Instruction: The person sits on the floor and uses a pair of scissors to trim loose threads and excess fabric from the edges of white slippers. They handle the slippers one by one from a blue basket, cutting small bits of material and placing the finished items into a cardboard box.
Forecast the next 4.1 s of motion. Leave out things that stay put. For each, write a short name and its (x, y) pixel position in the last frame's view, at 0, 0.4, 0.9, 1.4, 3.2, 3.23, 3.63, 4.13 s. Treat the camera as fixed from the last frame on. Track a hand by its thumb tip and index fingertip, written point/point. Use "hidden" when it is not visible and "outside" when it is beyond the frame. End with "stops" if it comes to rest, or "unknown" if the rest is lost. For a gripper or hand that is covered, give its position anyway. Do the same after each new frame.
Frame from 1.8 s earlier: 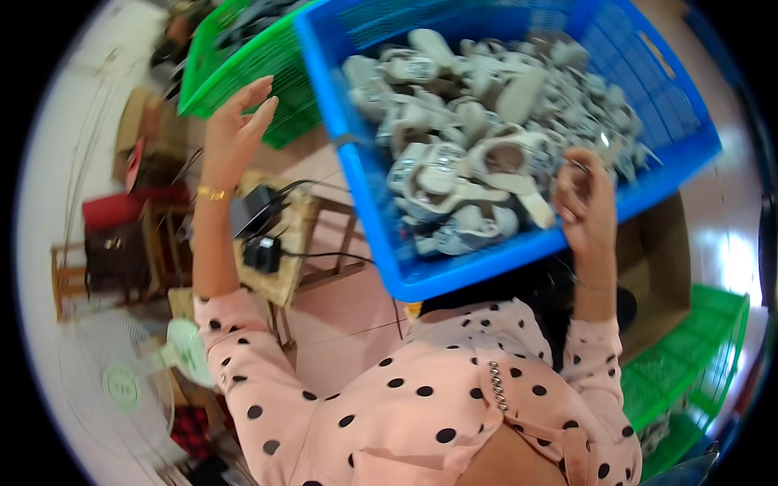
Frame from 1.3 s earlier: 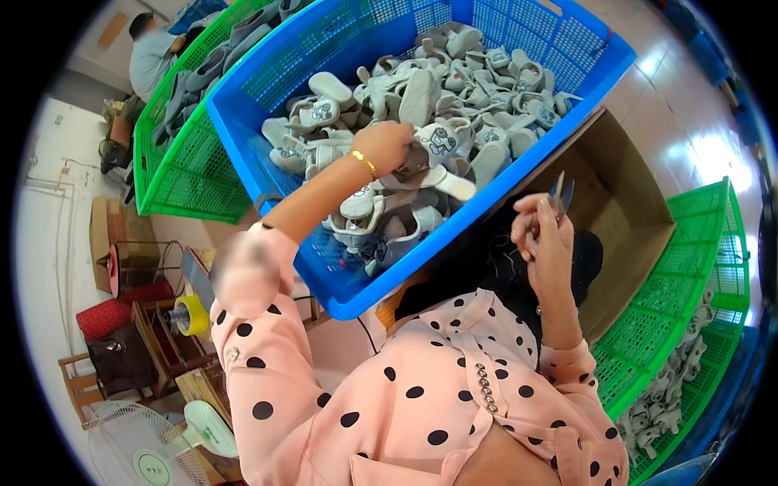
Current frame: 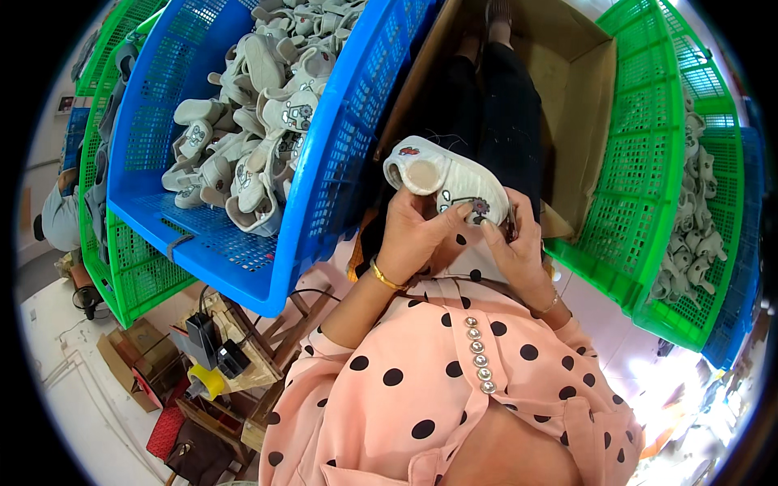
small metal thread scissors: (512, 221) (517, 209) (523, 197) (537, 215) (499, 189) stops
white cartoon-print slipper with strap: (447, 180) (448, 185) (467, 170) (479, 198) (481, 176) stops
left hand: (468, 209)/(456, 171) (472, 218)/(466, 195) (476, 195)/(476, 183) (479, 231)/(493, 212) (495, 211)/(492, 204) (495, 211)/(492, 203) (490, 214)/(490, 206) (490, 220)/(492, 209)
right hand: (484, 220)/(497, 191) (480, 215)/(489, 179) (504, 197)/(493, 189) (530, 225)/(540, 218) (516, 203)/(525, 197) (516, 204)/(526, 197) (511, 198)/(522, 194) (522, 201)/(522, 204)

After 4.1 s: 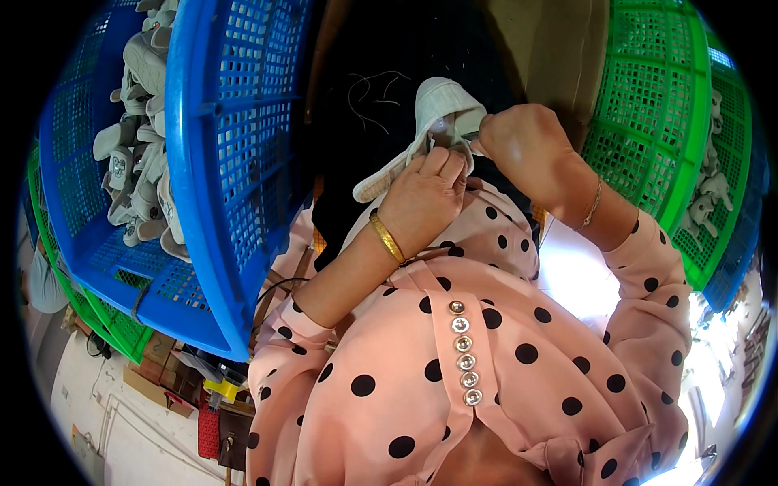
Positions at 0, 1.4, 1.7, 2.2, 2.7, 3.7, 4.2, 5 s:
small metal thread scissors: (472, 136) hidden hidden (529, 65) (535, 240) (516, 117) (503, 121) (476, 110)
white cartoon-print slipper with strap: (445, 126) (420, 119) (735, 109) hidden hidden hidden hidden hidden
white cartoon-print slipper with strap: (163, 123) (163, 123) (163, 123) (210, 102) (151, 111) (454, 139) (457, 147) (451, 141)
left hand: (465, 179)/(465, 164) (411, 144)/(409, 139) (171, 242)/(156, 231) (196, 135)/(185, 139) (160, 251)/(100, 274) (456, 204)/(459, 172) (452, 128)/(459, 107) (446, 95)/(446, 88)
right hand: (505, 148)/(505, 151) (458, 134)/(460, 127) (710, 128)/(696, 103) (496, 76)/(479, 86) (436, 228)/(367, 195) (488, 126)/(509, 171) (479, 130)/(476, 166) (476, 125)/(510, 133)

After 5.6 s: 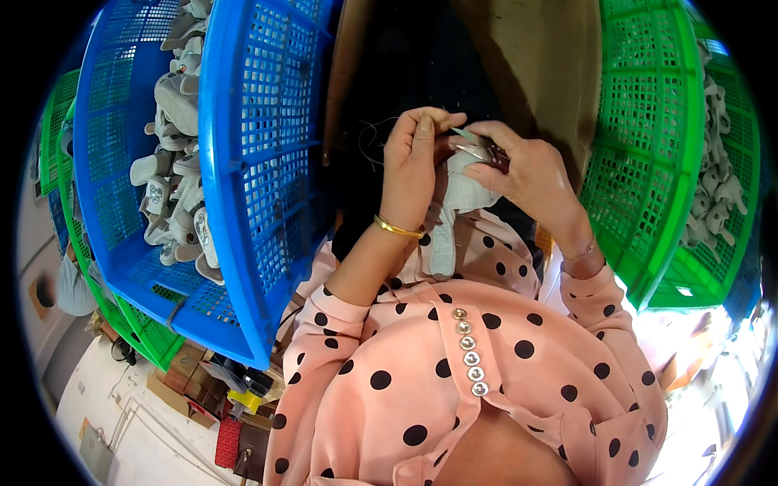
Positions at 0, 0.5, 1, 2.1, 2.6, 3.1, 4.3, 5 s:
small metal thread scissors: (479, 147) (504, 150) (500, 149) (485, 140) stops
left hand: (430, 118)/(445, 116) (451, 175)/(453, 154) (446, 165)/(441, 162) (432, 151)/(432, 144) (450, 167)/(446, 161) (446, 165)/(445, 158) (435, 170)/(435, 160) (449, 155)/(437, 154)
right hand: (469, 166)/(485, 143) (487, 161)/(488, 147) (481, 162)/(484, 148) (467, 154)/(480, 143) (473, 153)/(485, 148) stops

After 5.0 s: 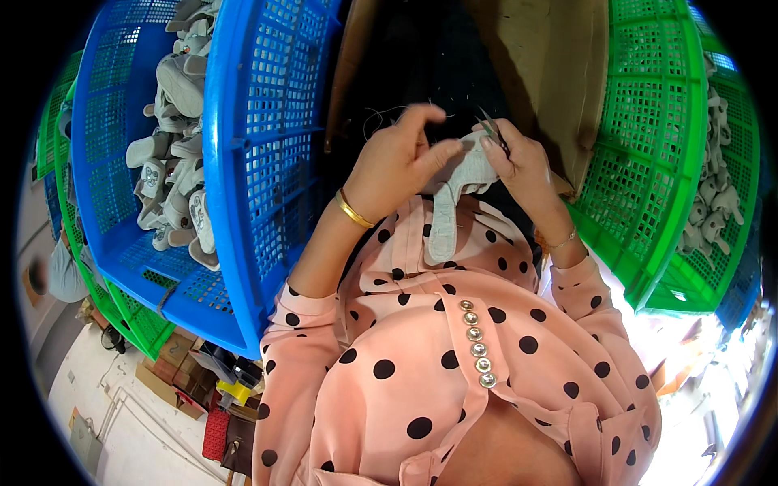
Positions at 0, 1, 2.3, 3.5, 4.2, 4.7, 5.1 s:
small metal thread scissors: (495, 132) (502, 166) (531, 149) (484, 189) (482, 174) (487, 182) (480, 179)
white cartoon-print slipper with strap: (466, 168) (482, 188) (441, 134) (451, 228) stops
left hand: (455, 145)/(442, 144) (486, 145)/(466, 168) (457, 174)/(461, 143) (437, 181)/(437, 184) (438, 178)/(437, 191) (427, 175)/(434, 180) (432, 177)/(440, 179)
right hand: (479, 143)/(490, 135) (503, 177)/(532, 174) (500, 164)/(497, 166) (482, 201)/(522, 196) (481, 178)/(499, 192) (487, 195)/(524, 193) (483, 192)/(519, 188)

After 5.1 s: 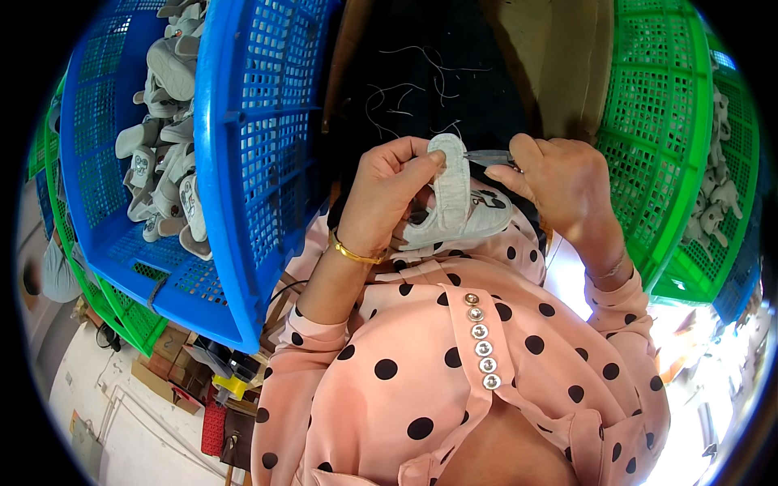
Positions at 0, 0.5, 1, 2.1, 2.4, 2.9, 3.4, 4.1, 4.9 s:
small metal thread scissors: (491, 158) (493, 159) (491, 159) (473, 154) (488, 149) (504, 131) (498, 130) (489, 154) (457, 174)
white cartoon-print slipper with strap: (459, 211) (460, 215) (460, 214) (462, 216) (466, 213) (468, 203) (465, 202) (447, 196) (433, 197)
left hand: (440, 155)/(448, 158) (443, 156)/(452, 156) (443, 154)/(450, 157) (457, 165)/(463, 167) (463, 162)/(466, 167) (467, 180)/(470, 182) (443, 164)/(454, 167) (443, 140)/(440, 163) (427, 134)/(424, 152)
right hand: (494, 172)/(531, 169) (495, 170)/(533, 168) (494, 174)/(532, 168) (478, 166)/(498, 141) (492, 153)/(506, 132) (481, 147)/(482, 153) (478, 142)/(478, 158) (483, 170)/(510, 158) (456, 190)/(493, 186)

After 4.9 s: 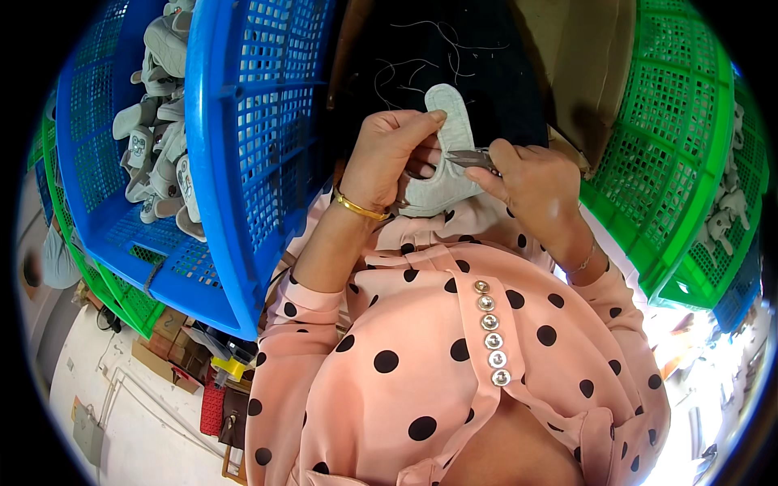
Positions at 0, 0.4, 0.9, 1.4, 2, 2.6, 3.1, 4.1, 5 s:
small metal thread scissors: (472, 158) (470, 156) (488, 119) (498, 111) (520, 106) (557, 103) (512, 86) (480, 117) (456, 105)
white cartoon-print slipper with strap: (445, 181) (444, 183) (456, 180) (452, 163) (457, 103) (489, 119) (461, 184) (449, 171) (445, 162)
left hand: (442, 113)/(438, 132) (442, 114)/(438, 132) (456, 126)/(457, 141) (397, 122)/(400, 96) (481, 144)/(477, 126) (494, 143)/(489, 131) (468, 124)/(462, 128) (433, 101)/(438, 112) (416, 105)/(419, 110)
right hand: (470, 174)/(509, 173) (474, 170)/(509, 171) (473, 126)/(482, 129) (476, 120)/(473, 131) (477, 110)/(507, 89) (535, 118)/(490, 78) (495, 98)/(504, 78) (478, 134)/(519, 124) (459, 118)/(496, 110)

